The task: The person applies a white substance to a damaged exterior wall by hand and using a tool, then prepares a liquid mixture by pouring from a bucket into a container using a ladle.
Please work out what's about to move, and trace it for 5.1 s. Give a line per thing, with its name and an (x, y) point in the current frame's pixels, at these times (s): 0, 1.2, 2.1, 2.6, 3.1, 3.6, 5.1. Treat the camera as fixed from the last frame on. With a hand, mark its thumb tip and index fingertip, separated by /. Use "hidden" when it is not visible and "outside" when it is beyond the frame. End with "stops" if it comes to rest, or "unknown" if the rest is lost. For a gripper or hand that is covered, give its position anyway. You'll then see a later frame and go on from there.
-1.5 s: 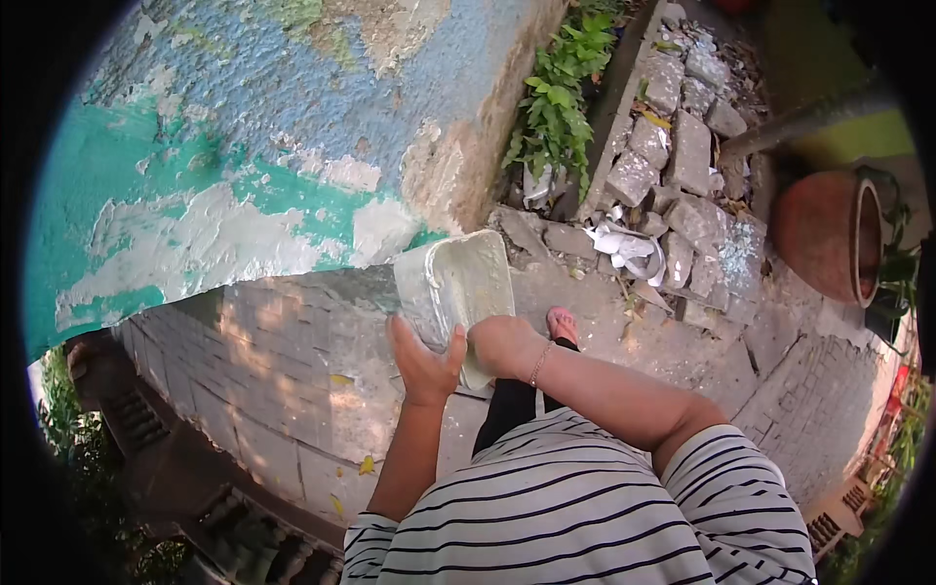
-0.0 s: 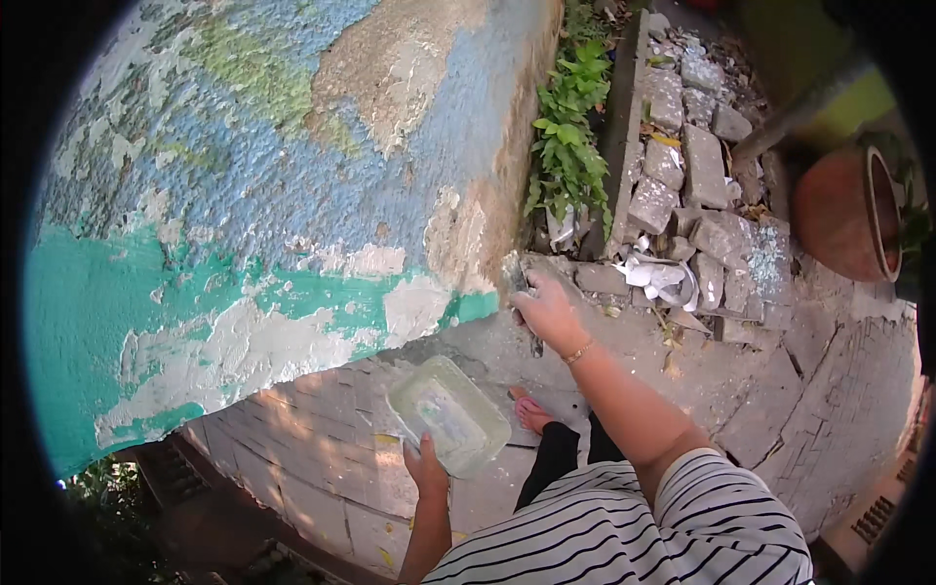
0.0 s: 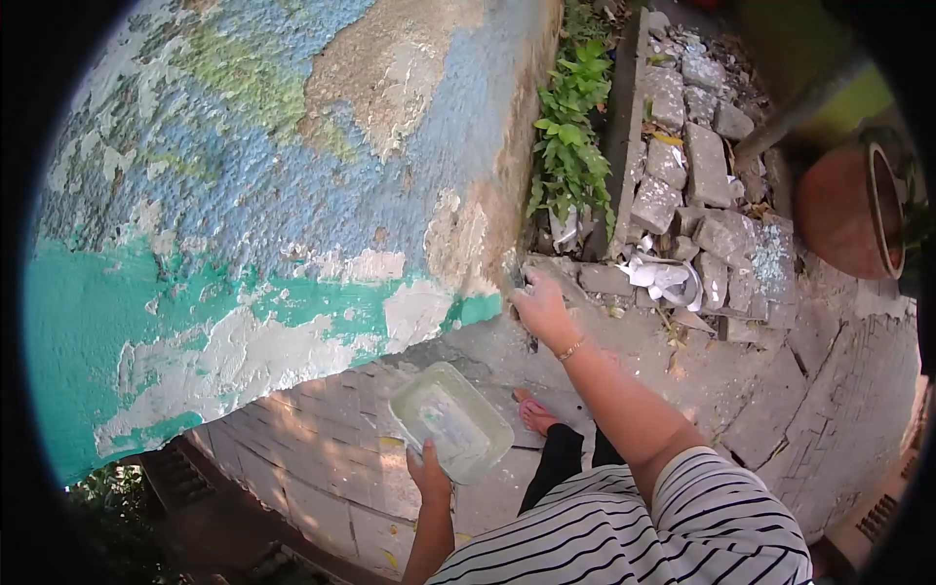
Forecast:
white plastic tub: (450, 423) (436, 426) (477, 403) (470, 402) (465, 403) (486, 413) (496, 397)
metal putty knife: (519, 281) (461, 282) (486, 389) (479, 397) (472, 404) (495, 365) hidden
left hand: (427, 440)/(423, 432) (416, 443)/(414, 435) (462, 416)/(442, 408) (468, 426)/(432, 411) (465, 422)/(437, 413) (472, 427)/(450, 416) (481, 417)/(448, 386)
right hand: (512, 298)/(517, 287) (472, 298)/(477, 280) (514, 400)/(509, 394) (495, 430)/(497, 427) (500, 417)/(496, 413) (519, 392)/(518, 388) (512, 414)/(515, 412)

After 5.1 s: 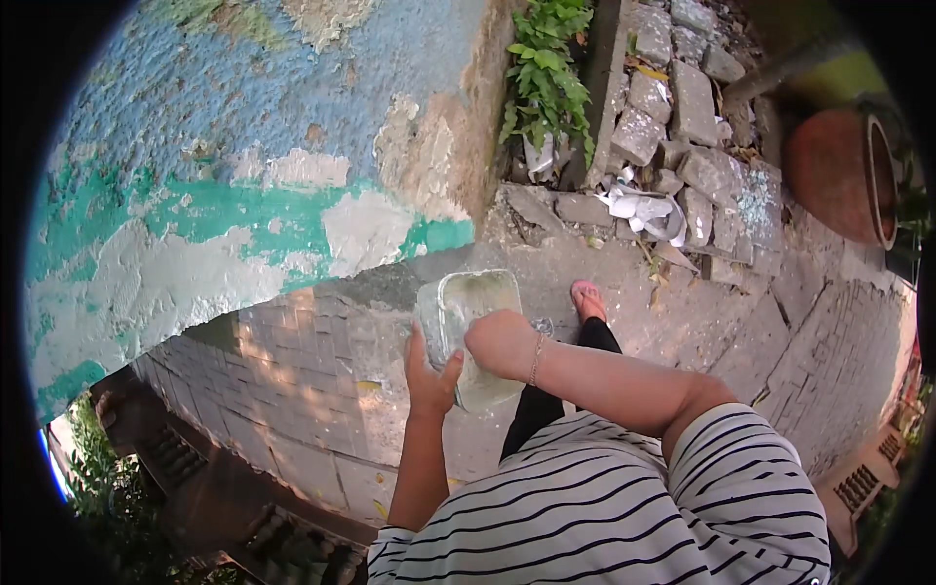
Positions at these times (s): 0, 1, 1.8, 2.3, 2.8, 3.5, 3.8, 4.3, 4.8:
white plastic tub: (468, 329) (446, 343) (451, 356) (448, 377) (448, 378) (448, 370) (450, 362) (456, 347) (432, 334)
metal putty knife: hidden (496, 288) (441, 236) (425, 229) (405, 225) (405, 171) (433, 138) (487, 329) (434, 383)
left hand: (452, 352)/(415, 320) (415, 354)/(404, 338) (413, 367)/(412, 350) (412, 389)/(414, 373) (412, 388)/(418, 373) (411, 383)/(413, 364) (414, 373)/(418, 355) (415, 361)/(411, 334) (400, 363)/(388, 323)
right hand: (486, 348)/(489, 346) (509, 290)/(501, 286) (446, 260)/(444, 245) (433, 237)/(436, 239) (417, 229)/(422, 218) (396, 204)/(403, 169) (416, 181)/(426, 131) (521, 334)/(510, 322) (455, 390)/(455, 381)

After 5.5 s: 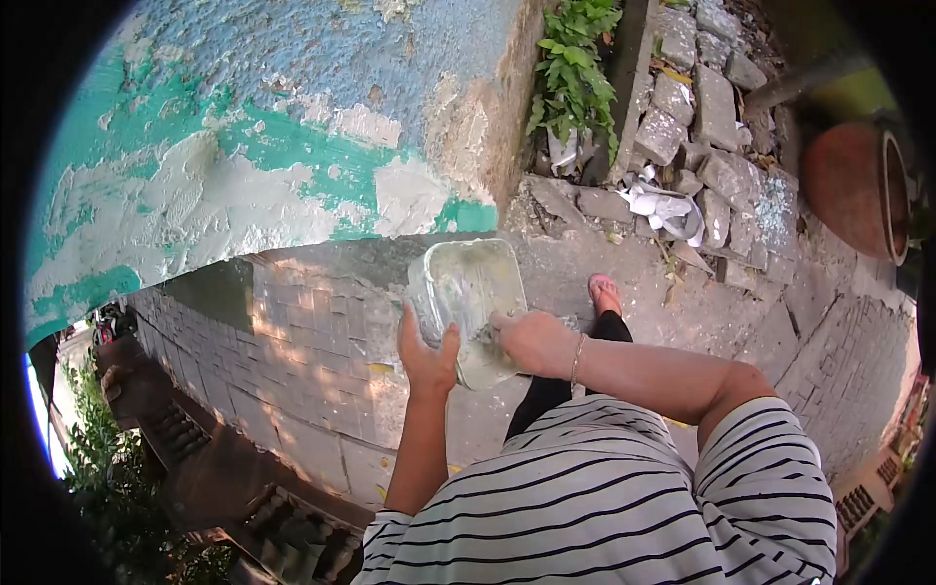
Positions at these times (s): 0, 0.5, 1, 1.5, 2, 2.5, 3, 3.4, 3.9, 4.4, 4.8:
white plastic tub: (468, 307) (468, 304) (465, 304) (483, 303) (501, 305) (513, 313) (529, 317) (497, 309) (463, 342) (483, 359) (457, 352)
metal putty knife: (487, 331) (485, 341) (503, 320) (498, 330) (511, 285) (513, 263) (511, 279) (508, 278) (460, 152) (397, 214) (399, 186)
left hand: (454, 329)/(412, 299) (473, 344)/(428, 315) (468, 351)/(431, 316) (490, 348)/(443, 319) (494, 337)/(461, 302) (497, 334)/(457, 301) (503, 336)/(474, 295) (473, 332)/(442, 304) (444, 363)/(420, 343) (454, 354)/(425, 338) (436, 371)/(416, 350)
right hand: (515, 344)/(513, 340) (512, 354)/(514, 351) (521, 345)/(526, 345) (520, 351)/(524, 352) (526, 306)/(526, 306) (524, 290)/(525, 291) (515, 291)/(524, 288) (516, 285)/(518, 287) (444, 191)/(462, 163) (407, 290)/(416, 244) (400, 228)/(417, 192)

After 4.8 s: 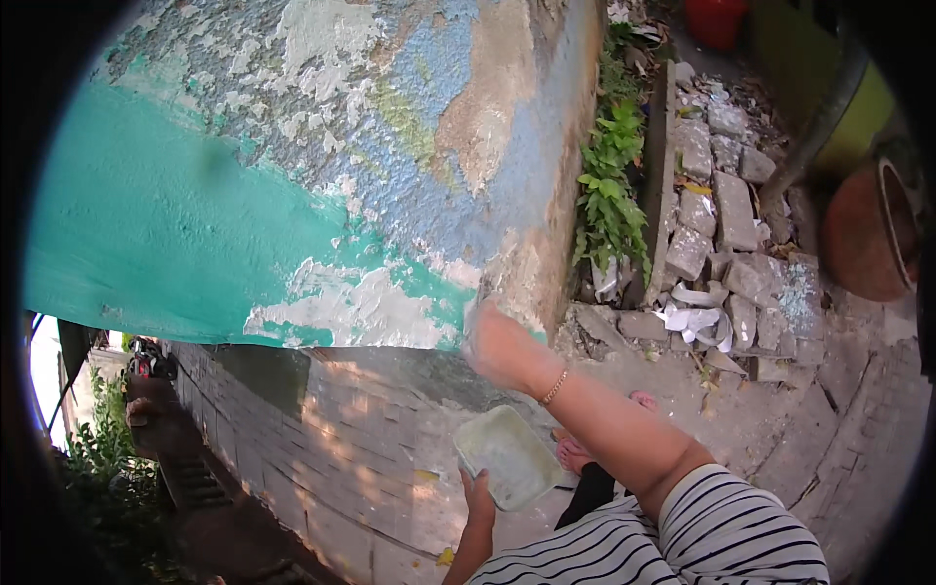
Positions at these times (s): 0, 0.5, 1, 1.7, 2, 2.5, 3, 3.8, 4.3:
metal putty knife: (474, 314) (477, 305) (484, 326) (520, 320) (490, 363) (538, 322) (538, 316) (541, 322) (525, 308)
left hand: (487, 471)/(469, 453) (474, 468)/(461, 449) (473, 469)/(465, 447) (469, 457)/(466, 437) (469, 456)/(468, 437) (470, 456)/(470, 435) (475, 458)/(477, 438) (476, 466)/(479, 447) (474, 467)/(475, 449)
right hand: (474, 346)/(487, 320) (480, 342)/(490, 327) (488, 360)/(494, 342) (518, 351)/(524, 327) (505, 385)/(504, 346) (527, 354)/(531, 325) (517, 350)/(519, 327) (530, 342)/(537, 343) (498, 343)/(509, 341)

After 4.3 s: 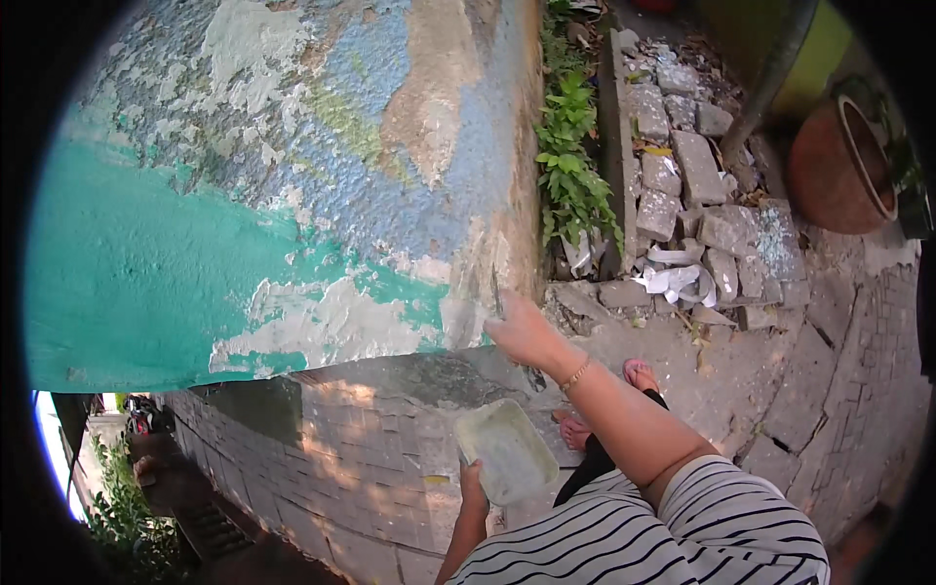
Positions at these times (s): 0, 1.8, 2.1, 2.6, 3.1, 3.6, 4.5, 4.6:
white plastic tub: (506, 450) (587, 320) (618, 305) (630, 250) (636, 192) (610, 185) (628, 151) (645, 149)
metal putty knife: (497, 297) (593, 249) (608, 229) (630, 198) (629, 265) (661, 192) (662, 216) (654, 235)
left hand: (479, 466)/(477, 448) (555, 350)/(522, 299) (595, 325)/(539, 282) (639, 309)/(554, 262) (657, 273)/(560, 215) (646, 250)/(553, 205) (674, 228)/(575, 173) (679, 224)/(586, 167)
right hand: (477, 338)/(487, 334) (609, 293)/(609, 289) (640, 277)/(642, 276) (667, 239)/(661, 232) (672, 281)/(671, 282) (682, 216)/(683, 209) (682, 245)/(685, 244) (676, 256)/(677, 253)

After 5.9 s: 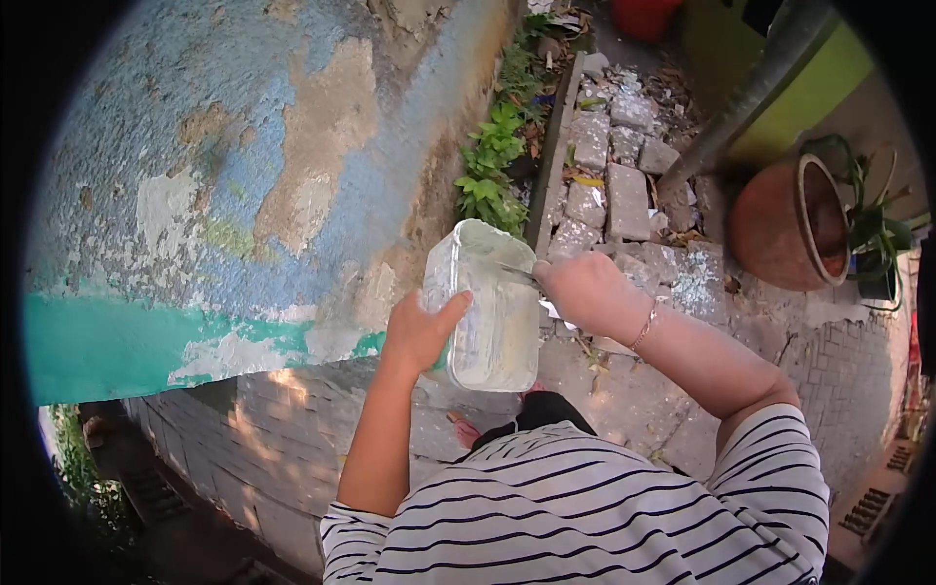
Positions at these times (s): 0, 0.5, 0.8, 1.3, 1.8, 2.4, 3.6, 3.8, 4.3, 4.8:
white plastic tub: (484, 306) (501, 323) (494, 304) (478, 281) (428, 371) (357, 464) (354, 452) (348, 442) stops
metal putty knife: (518, 273) (512, 323) (517, 256) (493, 338) (455, 295) (384, 310) (367, 346) (384, 333) (386, 332) (395, 332)
left hand: (464, 300)/(445, 297) (491, 315)/(460, 301) (492, 307)/(458, 296) (475, 290)/(437, 286) (406, 378)/(399, 381) (336, 468)/(339, 471) (330, 449)/(341, 451) (323, 443)/(333, 444) stops
right hand: (553, 288)/(555, 281) (535, 344)/(537, 343) (535, 298)/(539, 298) (508, 352)/(521, 353) (455, 321)/(466, 323) (375, 328)/(384, 321) (371, 370)/(375, 369) (383, 355)/(389, 352) (382, 355)/(389, 350) (394, 350)/(396, 349)

